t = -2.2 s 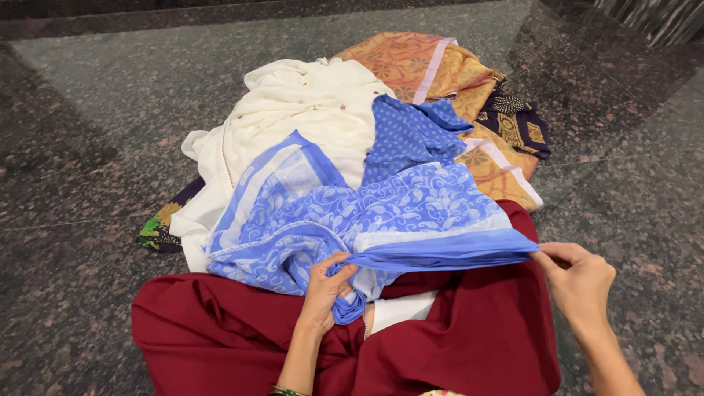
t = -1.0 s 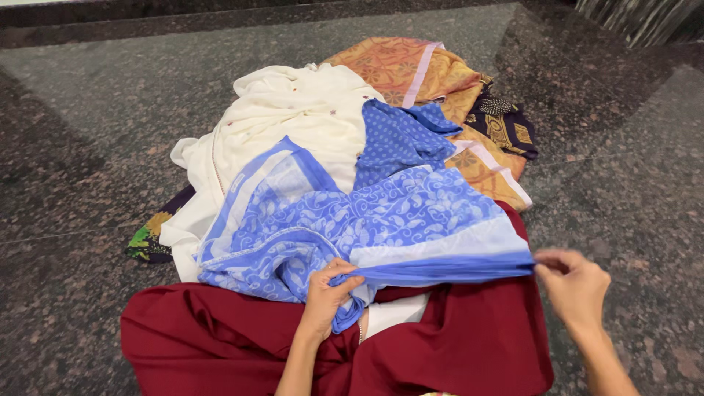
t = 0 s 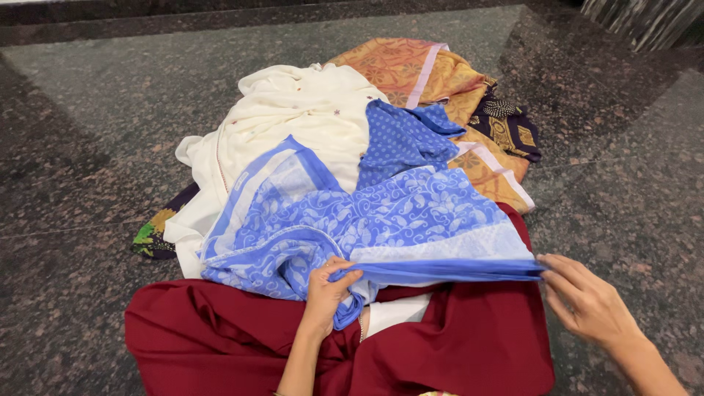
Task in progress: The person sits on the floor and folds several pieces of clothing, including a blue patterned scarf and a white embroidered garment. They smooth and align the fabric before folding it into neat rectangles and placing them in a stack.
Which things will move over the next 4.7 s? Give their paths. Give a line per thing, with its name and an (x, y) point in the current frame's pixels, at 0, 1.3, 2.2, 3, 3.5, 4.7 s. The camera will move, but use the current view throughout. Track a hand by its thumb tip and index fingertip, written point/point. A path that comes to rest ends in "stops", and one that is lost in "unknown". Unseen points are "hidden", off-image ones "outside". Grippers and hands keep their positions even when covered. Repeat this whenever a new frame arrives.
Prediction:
blue and white leaf-patterned scarf: (354, 231) (291, 58) (286, 4) (331, 238) (321, 240) (298, 237)
left hand: (361, 274)/(362, 270) outside outside (236, 184)/(249, 192) (275, 222)/(274, 200) (284, 233)/(274, 236)
right hand: (547, 286)/(545, 271) outside outside (355, 193)/(354, 198) (315, 236)/(310, 237) (291, 237)/(292, 229)

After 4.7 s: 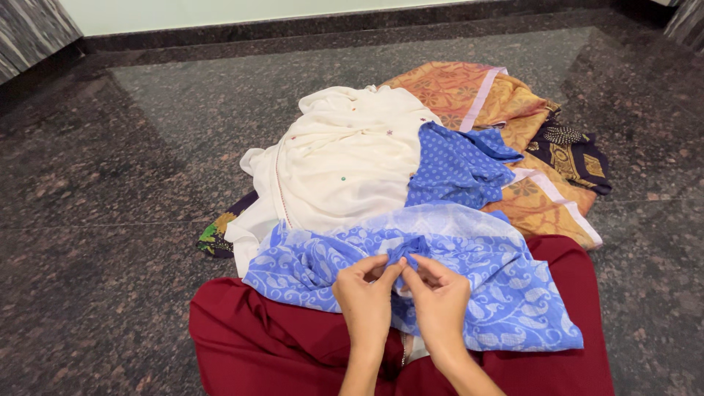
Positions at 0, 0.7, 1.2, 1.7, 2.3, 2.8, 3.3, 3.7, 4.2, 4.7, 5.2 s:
blue and white leaf-patterned scarf: (412, 270) (405, 281) (397, 279) (398, 263) (382, 268) (386, 269) (385, 267) (396, 268) (402, 269) (412, 271) (410, 272)
left hand: (400, 262)/(386, 258) (360, 202)/(363, 187) (384, 224)/(393, 204) (376, 211)/(380, 189) (373, 265)/(385, 245) (377, 258)/(383, 240) (384, 259)/(393, 239) (394, 257)/(405, 238) (405, 259)/(415, 240) (415, 262)/(427, 244) (409, 262)/(423, 245)
right hand: (404, 266)/(406, 256) (441, 303)/(437, 274) (321, 373)/(307, 335) (463, 316)/(497, 270) (495, 326)/(498, 287) (495, 315)/(489, 298) (494, 329)/(490, 306) (520, 326)/(522, 313) (538, 339)/(546, 337) (541, 359)/(550, 338) (533, 365)/(539, 337)

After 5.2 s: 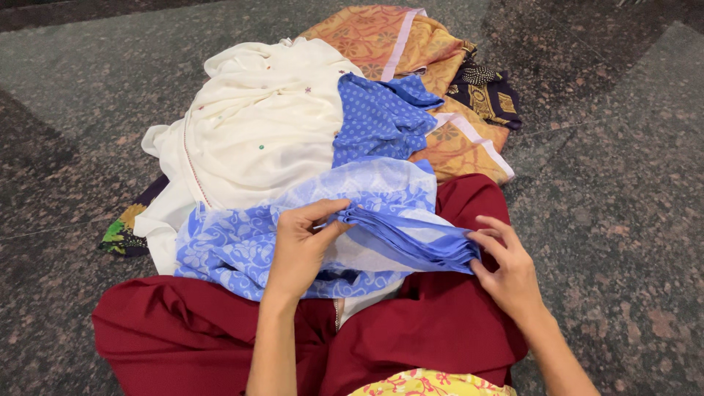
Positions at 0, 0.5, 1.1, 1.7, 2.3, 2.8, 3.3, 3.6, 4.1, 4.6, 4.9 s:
blue and white leaf-patterned scarf: (350, 231) (342, 233) (337, 240) (343, 236) (338, 241) (355, 221) (348, 223) (342, 228) (336, 234) (317, 224) outside
left hand: (346, 223)/(353, 202) (337, 224)/(342, 203) (334, 230)/(341, 205) (344, 225)/(351, 200) (323, 221)/(323, 196) (366, 224)/(376, 200) (369, 227)/(380, 201) (362, 231)/(371, 207) (336, 226)/(338, 197) (197, 153)/(184, 127) unknown
right hand: (473, 260)/(471, 236) (485, 245)/(487, 237) (504, 239)/(506, 236) (502, 232)/(506, 233) (493, 243)/(488, 235) (504, 247)/(502, 234) (506, 240)/(509, 234) (497, 234)/(501, 230) (489, 237)/(484, 228) (452, 138)/(444, 129) unknown

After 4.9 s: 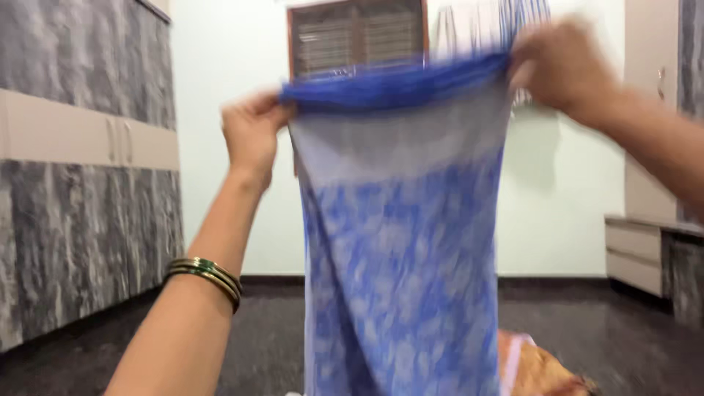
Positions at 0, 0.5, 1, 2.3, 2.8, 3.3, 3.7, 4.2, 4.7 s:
blue and white leaf-patterned scarf: (401, 242) (407, 177) (400, 218) (491, 243) (496, 250) (513, 304) (450, 310) (446, 284) (428, 275)
left hand: (290, 113)/(295, 102) (284, 29)/(284, 14) (311, 83)/(317, 81) (422, 276)/(427, 229) (422, 307)/(440, 284) (397, 330)/(414, 337) (402, 229)/(414, 238) (375, 181)/(384, 192) (359, 180)/(367, 189)
right hand: (516, 75)/(514, 74) outside (500, 108)/(518, 105) (445, 84)/(457, 85) (491, 71)/(489, 65) (575, 178)/(572, 161) (519, 229)/(525, 219) (537, 195)/(508, 187) (507, 199)/(495, 200)

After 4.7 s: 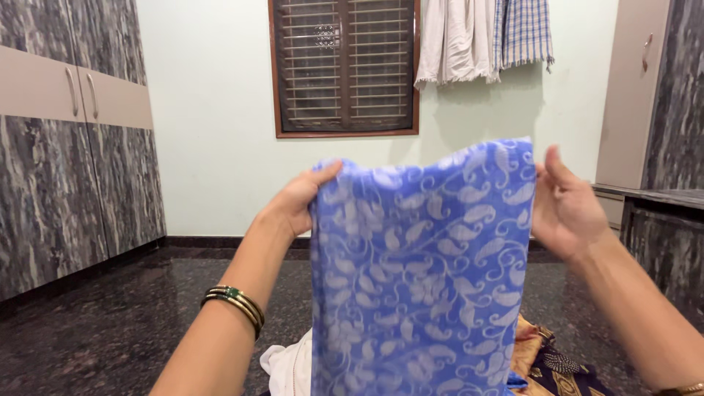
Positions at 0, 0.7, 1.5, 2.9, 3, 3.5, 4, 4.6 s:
blue and white leaf-patterned scarf: (418, 280) (459, 292) (481, 294) (476, 299) (476, 299) (485, 301) (496, 295) (478, 302)
left hand: (342, 175)/(350, 184) (374, 229)/(381, 212) (403, 257)/(396, 231) (376, 216)/(364, 196) (376, 225)/(365, 204) (372, 250)/(366, 237) (384, 235)/(379, 242) (390, 189)/(397, 197)
right hand: (504, 196)/(491, 197) (524, 162)/(511, 170) (514, 164)/(507, 172) (563, 159)/(550, 170) (567, 159)/(552, 169) (552, 153)/(542, 166) (547, 143)/(538, 156) (538, 165)/(530, 176)

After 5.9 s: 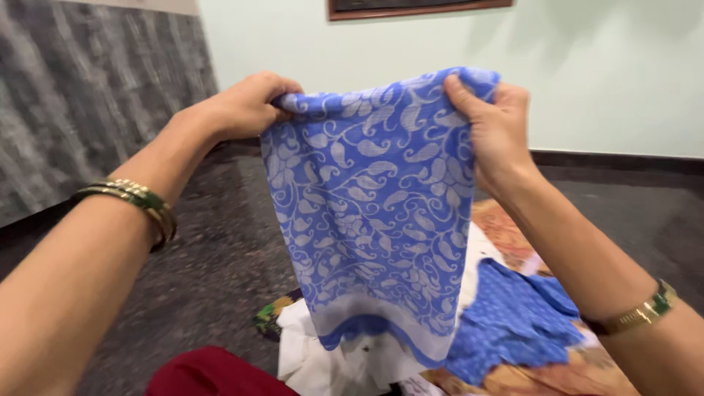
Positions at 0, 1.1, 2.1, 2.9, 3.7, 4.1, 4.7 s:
blue and white leaf-patterned scarf: (374, 215) (135, 207) outside outside outside outside outside
left hand: (290, 112)/(301, 114) outside/(14, 193) outside outside outside outside outside
right hand: (449, 76)/(438, 89) (201, 198)/(197, 187) (195, 390)/(230, 357) (216, 364)/(221, 370) (179, 332)/(178, 334) (239, 335)/(263, 308) (316, 344)/(319, 316)

